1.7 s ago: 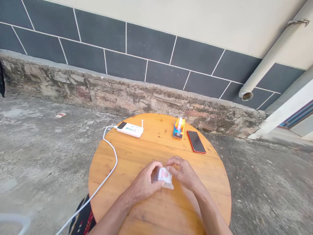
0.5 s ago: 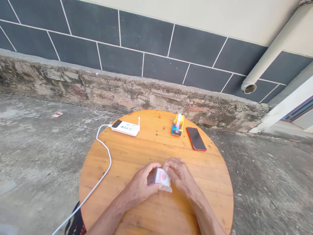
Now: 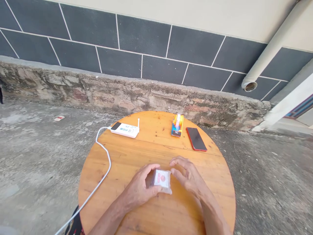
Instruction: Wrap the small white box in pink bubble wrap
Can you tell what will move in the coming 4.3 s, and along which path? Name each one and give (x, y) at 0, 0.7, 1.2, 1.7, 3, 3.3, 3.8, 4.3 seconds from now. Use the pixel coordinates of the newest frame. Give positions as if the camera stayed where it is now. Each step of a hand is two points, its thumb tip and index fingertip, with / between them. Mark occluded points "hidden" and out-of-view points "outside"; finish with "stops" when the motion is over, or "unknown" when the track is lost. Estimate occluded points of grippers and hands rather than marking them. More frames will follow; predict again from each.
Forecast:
left hand: (159, 187)/(160, 167) (158, 187)/(163, 166) (160, 190)/(161, 164) (160, 189)/(159, 162) (154, 147)/(154, 145) (155, 147)/(155, 147) (155, 147)/(156, 147) (153, 147)/(154, 147)
right hand: (173, 170)/(171, 168) (166, 192)/(160, 169) (168, 195)/(167, 165) (173, 192)/(170, 163) (176, 156)/(174, 156) (175, 156)/(173, 156) (167, 150)/(165, 152) (167, 157)/(169, 162)

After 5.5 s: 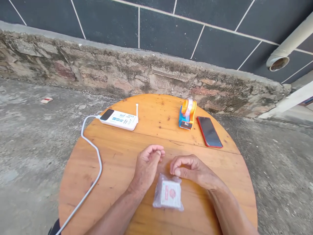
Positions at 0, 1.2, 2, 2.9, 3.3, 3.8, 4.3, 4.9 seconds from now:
small white box with red logo: (170, 194) (170, 194) (170, 194) outside outside (172, 216) (172, 206) (172, 206)
pink bubble wrap sheet: (168, 195) (168, 195) (170, 197) (173, 217) (174, 210) (172, 194) (176, 189) (175, 192)
left hand: (162, 152)/(164, 151) (163, 152)/(164, 151) (166, 153)/(165, 152) (169, 156)/(175, 162) (175, 167)/(174, 173) (170, 156)/(168, 159) (162, 154)/(160, 151) (157, 182)/(156, 187)
right hand: (176, 172)/(174, 177) (174, 176)/(175, 184) (174, 171)/(174, 177) (185, 156)/(185, 161) (184, 149)/(183, 156) (186, 170)/(177, 164) (192, 162)/(195, 169) (185, 160)/(183, 159)

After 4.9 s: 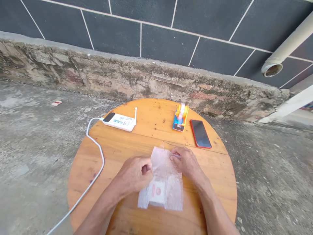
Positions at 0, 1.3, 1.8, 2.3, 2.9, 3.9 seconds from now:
small white box with red logo: (157, 193) (157, 193) (157, 193) (157, 193) (210, 170) (211, 168)
pink bubble wrap sheet: (162, 181) (153, 173) (147, 188) (147, 190) stops
left hand: (146, 172)/(145, 175) (132, 159)/(137, 154) (131, 160)/(137, 152) (131, 160)/(137, 153) (130, 161)/(138, 152) (140, 159)/(145, 155)
right hand: (174, 157)/(173, 156) (161, 210)/(158, 217) outside/(145, 223) (164, 192)/(158, 168) (212, 176)/(213, 160) (169, 190)/(165, 172)

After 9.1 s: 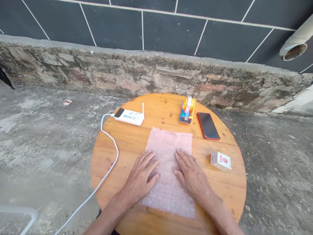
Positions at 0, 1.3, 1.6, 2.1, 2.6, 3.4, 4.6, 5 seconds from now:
small white box with red logo: (221, 161) (221, 161) (221, 161) (221, 161) (221, 161) (222, 161) (169, 168) (169, 168)
left hand: (154, 172)/(159, 162) (159, 169)/(162, 149) (159, 169)/(162, 149) (159, 169)/(162, 149) (159, 168)/(161, 149) (158, 165)/(161, 149) (154, 161)/(161, 150) (155, 161)/(161, 150)
right hand: (177, 169)/(174, 155) (181, 170)/(179, 154) (176, 165)/(169, 156) (179, 165)/(175, 153) (138, 223)/(138, 201) (223, 167)/(231, 153) (169, 174)/(169, 161) (169, 175)/(169, 161)

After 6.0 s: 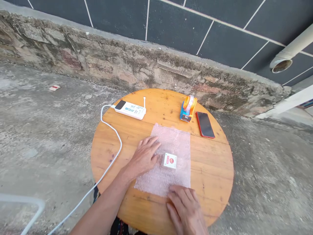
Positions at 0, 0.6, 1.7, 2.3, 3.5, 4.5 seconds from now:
small white box with red logo: (169, 161) (169, 161) (169, 161) (169, 161) (169, 164) (169, 171)
pink bubble wrap sheet: (165, 161) (166, 157) (170, 155) (171, 152) (172, 153) (172, 157)
left hand: (157, 154)/(163, 145) (163, 160)/(166, 154) (159, 169)/(159, 172) (159, 164)/(161, 167) (173, 161)/(169, 164) (168, 168)/(168, 165)
right hand: (174, 201)/(167, 198) (183, 186)/(178, 190) (175, 168)/(169, 152) (184, 162)/(180, 149) (188, 166)/(186, 158) (178, 187)/(169, 178)

